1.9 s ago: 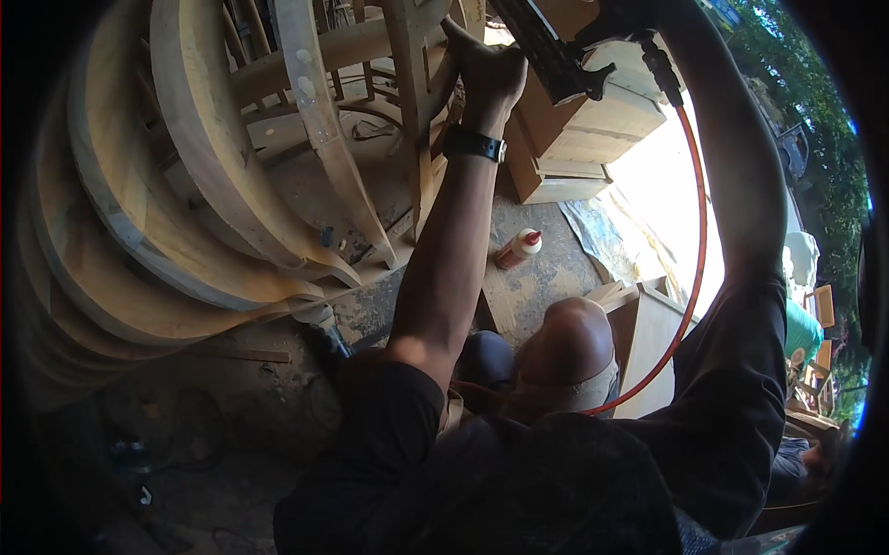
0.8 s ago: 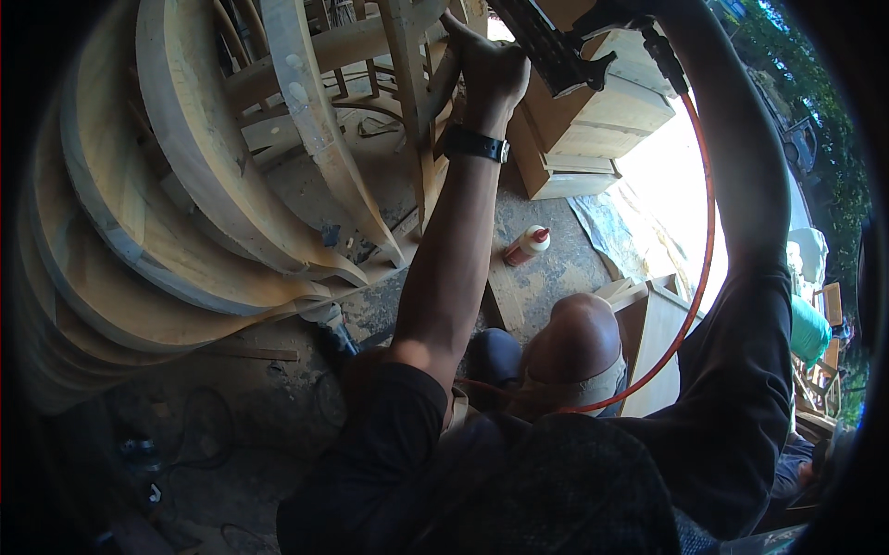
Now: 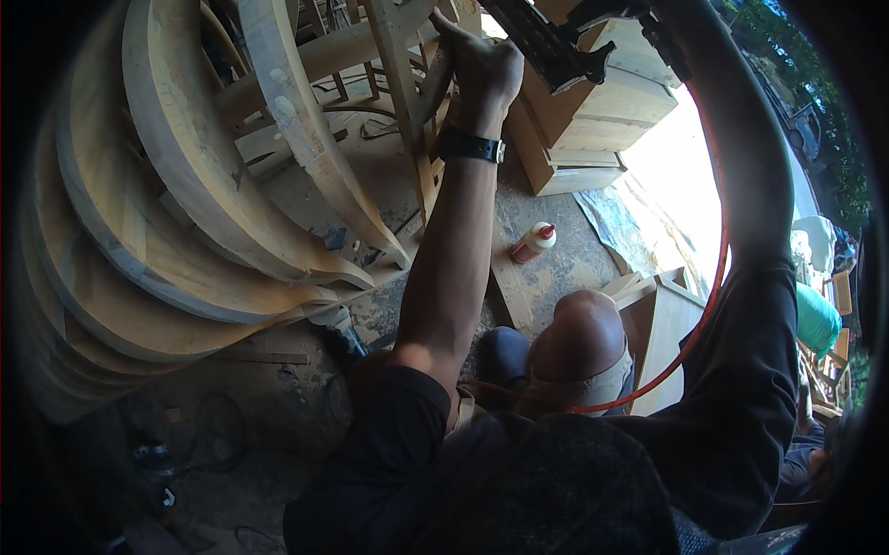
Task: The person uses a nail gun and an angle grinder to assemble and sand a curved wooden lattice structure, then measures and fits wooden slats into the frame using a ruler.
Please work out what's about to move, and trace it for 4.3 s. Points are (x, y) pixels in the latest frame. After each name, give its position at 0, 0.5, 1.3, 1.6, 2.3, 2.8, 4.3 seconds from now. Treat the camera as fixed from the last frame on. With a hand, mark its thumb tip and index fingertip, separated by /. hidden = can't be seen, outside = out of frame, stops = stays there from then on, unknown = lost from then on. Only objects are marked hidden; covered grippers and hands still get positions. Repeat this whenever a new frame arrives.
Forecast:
black pneumatic nail gun: (567, 24) (565, 23) (602, 64) (625, 96) (592, 96) (597, 93) hidden
left hand: (527, 17)/outside (529, 16)/outside (521, 97)/(465, 60) (509, 134)/(484, 111) (393, 11)/(397, 14) (414, 7)/(416, 2) (120, 528)/(114, 531)
right hand: outside outside (674, 7)/(646, 7) (683, 60)/(667, 60) (623, 73)/(629, 71) (629, 70)/(633, 68) (595, 2)/outside

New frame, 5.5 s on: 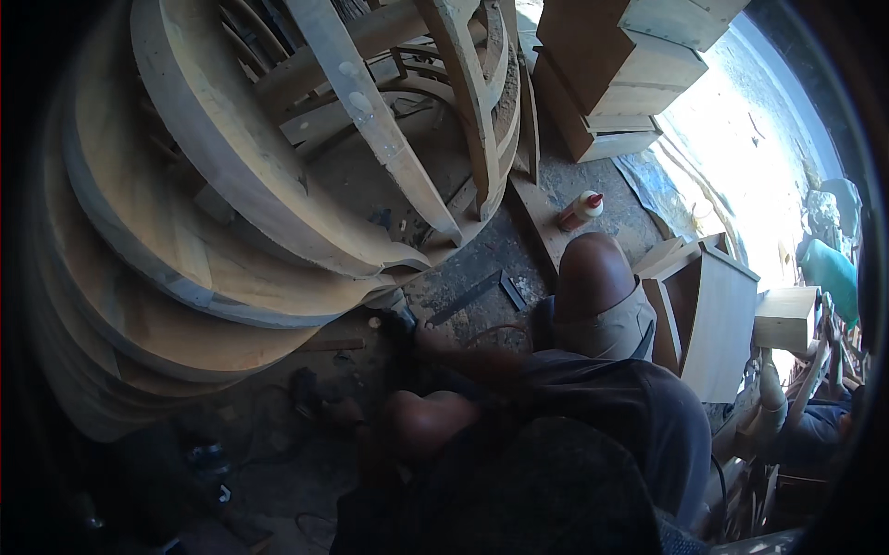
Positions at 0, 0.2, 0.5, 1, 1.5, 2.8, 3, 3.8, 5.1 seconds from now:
angle grinder with sanding disc: (397, 319) (402, 315) (439, 315) (550, 250) (710, 108) (668, 40) outside outside outside
left hand: (340, 396)/(329, 405) (371, 391)/(359, 397) (406, 387)/(393, 386) (407, 372)/(407, 356) (617, 252)/(557, 169) unknown
right hand: (411, 349)/(426, 325) (405, 341)/(415, 337) (423, 335)/(427, 344) (495, 288)/(503, 290) (577, 141)/(576, 127) (627, 122)/(619, 131) (595, 48)/(592, 79) (561, 24)/(574, 63) (578, 44)/(581, 80)

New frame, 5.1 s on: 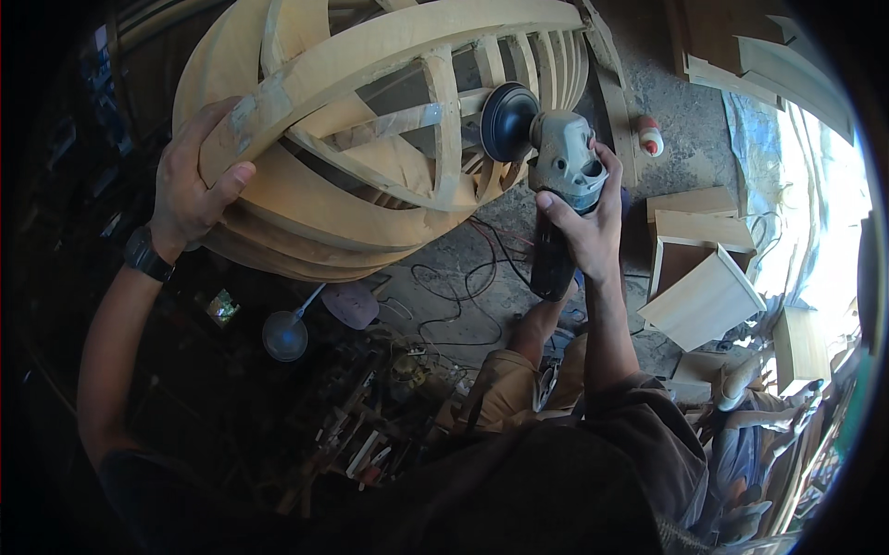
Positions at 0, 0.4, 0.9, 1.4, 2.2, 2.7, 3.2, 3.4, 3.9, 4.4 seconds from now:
angle grinder with sanding disc: (558, 180) (558, 169) (561, 175) (564, 165) (544, 172) (552, 170) (531, 172) (549, 166) (541, 179) (579, 187)
right hand: (543, 189)/(592, 144) (536, 180)/(588, 134) (540, 189)/(586, 147) (535, 176)/(590, 134) (523, 196)/(577, 139) (522, 189)/(578, 137) (508, 203)/(568, 138) (519, 187)/(576, 134) (523, 207)/(580, 149) (558, 205)/(615, 163)

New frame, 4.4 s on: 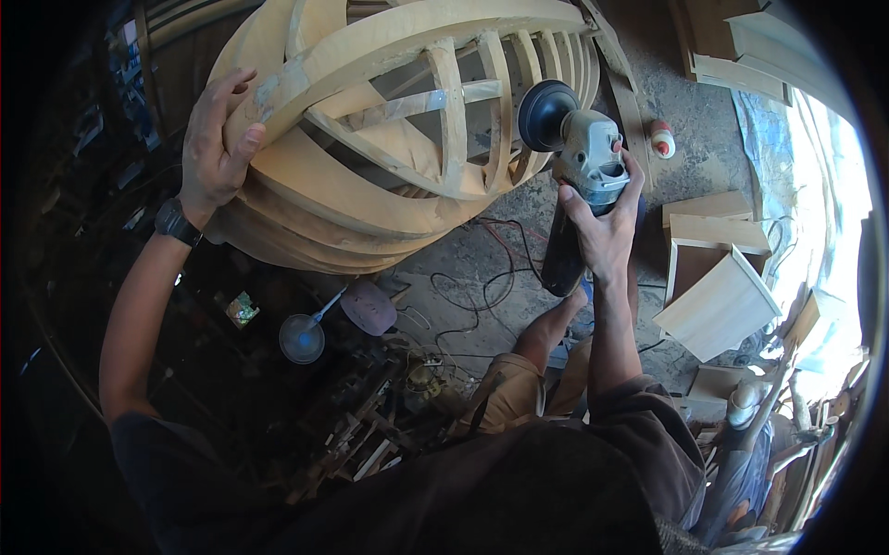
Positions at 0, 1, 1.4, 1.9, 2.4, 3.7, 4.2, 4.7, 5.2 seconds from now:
angle grinder with sanding disc: (583, 173) (622, 216) (624, 213) (627, 212) (638, 213) (546, 156) (574, 153) (563, 164) (550, 159)
left hand: (265, 127)/(258, 71) (518, 166)/(470, 95) (523, 152)/(463, 87) (540, 140)/(458, 85) (511, 129)/(461, 96) (250, 104)/(249, 66) (264, 138)/(258, 78) stops
right hand: (563, 190)/(620, 151) (602, 233)/(655, 195) (601, 231)/(656, 192) (604, 229)/(660, 191) (617, 233)/(671, 199) (526, 172)/(584, 123) (548, 161)/(604, 132) (539, 177)/(589, 142) (528, 176)/(584, 133)

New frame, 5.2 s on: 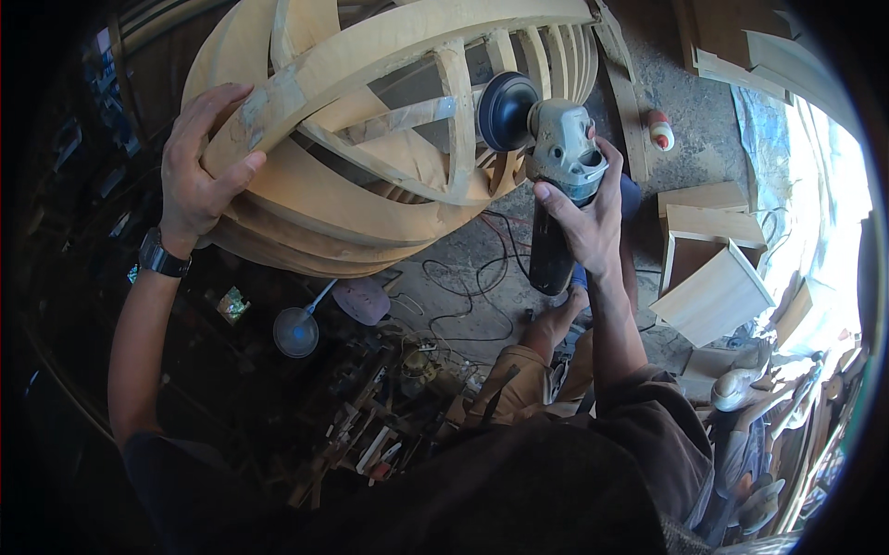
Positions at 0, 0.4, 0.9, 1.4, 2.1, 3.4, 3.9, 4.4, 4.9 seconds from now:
angle grinder with sanding disc: (558, 166) (578, 162) (552, 166) (584, 162) (576, 170) (569, 165) (546, 162) (554, 156) (537, 170)
left hand: (251, 156)/(243, 87) (255, 156)/(245, 89) (252, 157)/(242, 83) (255, 151)/(245, 81) (270, 147)/(255, 68) (255, 140)/(249, 74) unknown
right hand: (537, 187)/(591, 137) (555, 172)/(598, 139) (541, 186)/(585, 136) (568, 170)/(608, 137) (570, 172)/(608, 129) (541, 176)/(596, 137) (524, 176)/(588, 129) (525, 175)/(585, 128) (515, 191)/(576, 141)

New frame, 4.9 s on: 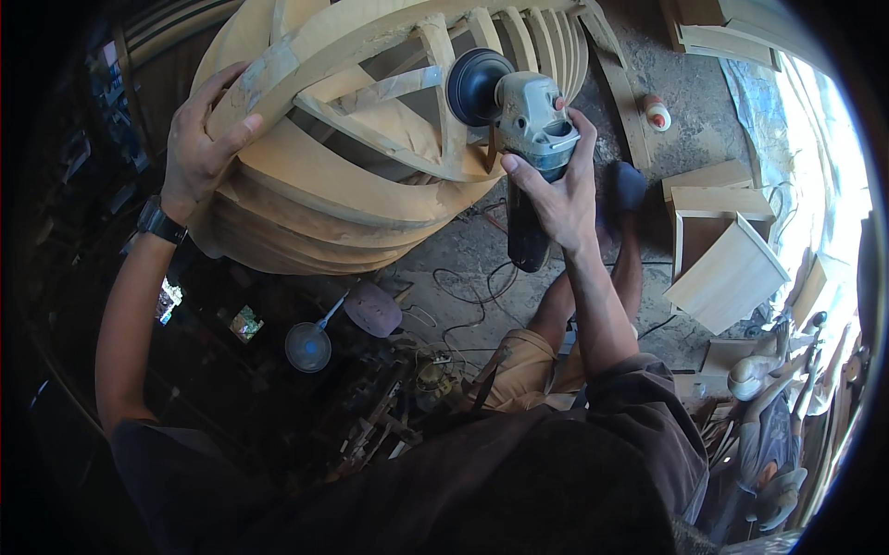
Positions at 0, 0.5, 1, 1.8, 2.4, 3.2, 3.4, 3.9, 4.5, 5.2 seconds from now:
angle grinder with sanding disc: (529, 139) (553, 140) (551, 137) (547, 132) (548, 140) (563, 139) (557, 134) (545, 130) (571, 135) (547, 123)
right hand: (509, 158)/(565, 111) (535, 144)/(576, 112) unknown

